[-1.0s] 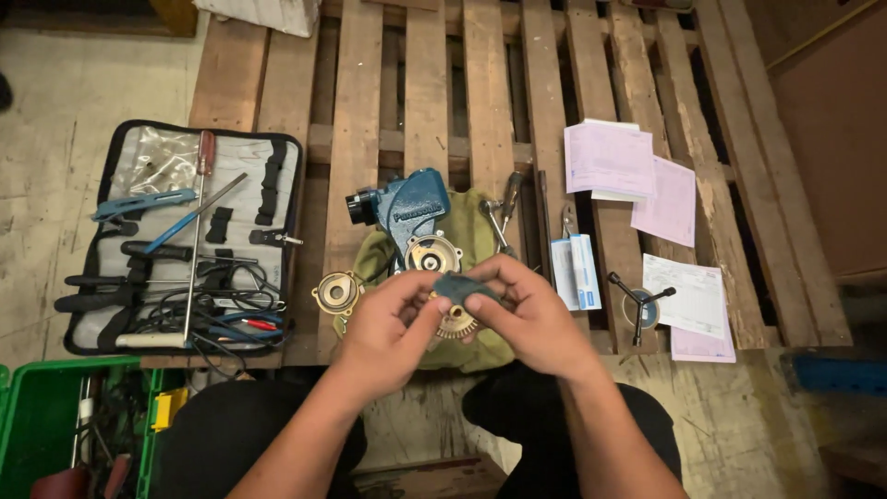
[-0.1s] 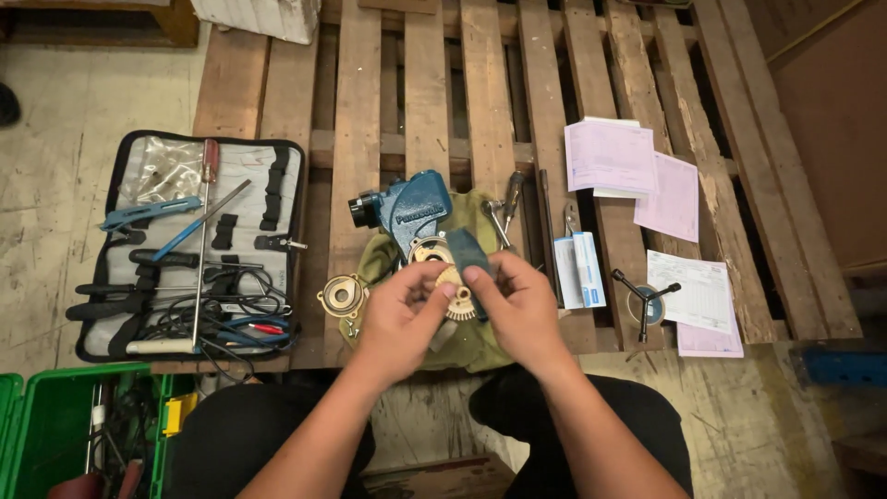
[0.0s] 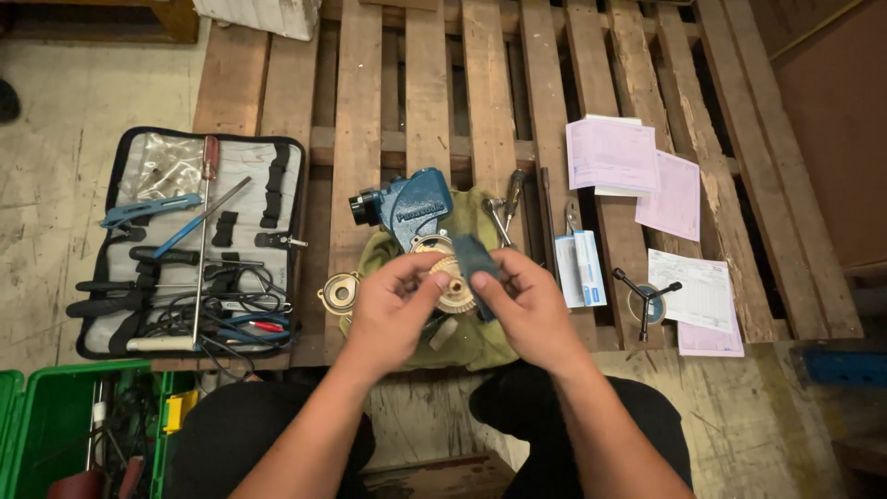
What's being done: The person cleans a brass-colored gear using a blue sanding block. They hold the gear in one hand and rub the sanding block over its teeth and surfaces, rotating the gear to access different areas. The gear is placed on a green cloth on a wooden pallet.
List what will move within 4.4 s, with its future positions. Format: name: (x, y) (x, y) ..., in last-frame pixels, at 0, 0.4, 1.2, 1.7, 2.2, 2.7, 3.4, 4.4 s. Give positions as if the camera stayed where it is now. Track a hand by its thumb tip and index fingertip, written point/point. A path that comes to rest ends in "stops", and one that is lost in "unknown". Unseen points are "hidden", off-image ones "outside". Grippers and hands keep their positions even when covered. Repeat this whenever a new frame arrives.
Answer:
brass gear: (455, 286) (460, 288) (448, 274) (449, 272) (449, 281) (462, 282) (456, 289) (476, 313)
blue sanding block: (477, 266) (484, 268) (521, 246) (486, 263) (480, 275) (493, 268) (485, 280) (483, 272)
left hand: (443, 276)/(447, 255) (449, 280)/(453, 255) (426, 265)/(429, 258) (438, 271)/(422, 274) (450, 274)/(468, 291) (456, 281)/(468, 303) (448, 273)/(463, 302) (469, 291)/(467, 326)
right hand: (470, 275)/(467, 274) (473, 278)/(468, 279) (520, 259)/(510, 261) (479, 272)/(475, 273) (469, 289)/(475, 255) (483, 278)/(477, 271) (471, 289)/(472, 279) (484, 286)/(482, 279)

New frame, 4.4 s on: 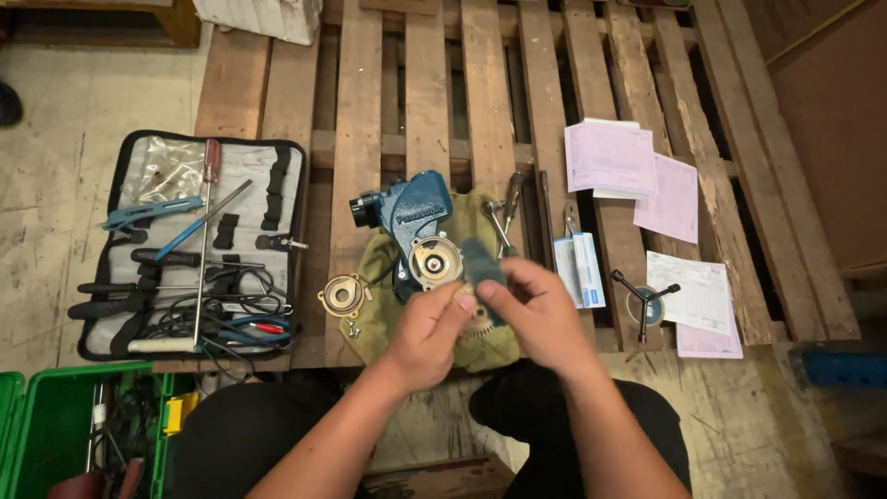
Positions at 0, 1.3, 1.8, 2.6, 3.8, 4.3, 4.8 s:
brass gear: (475, 313) (473, 318) (471, 320) (480, 319) (419, 288) (408, 272) (372, 265)
blue sanding block: (482, 273) (483, 269) (475, 270) (492, 272) (500, 350) (499, 338) (499, 338)
left hand: (469, 292)/(467, 326) (463, 283)/(453, 319) (458, 284)/(446, 321) (472, 284)/(461, 320) (412, 277)/(404, 302) (395, 253)/(394, 267) (349, 240)/(375, 231)
right hand: (484, 287)/(481, 280) (478, 286)/(479, 303) (475, 291)/(480, 302) (482, 288)/(488, 304) (515, 351)/(509, 338) (515, 324)/(530, 316) (515, 312)/(525, 315)

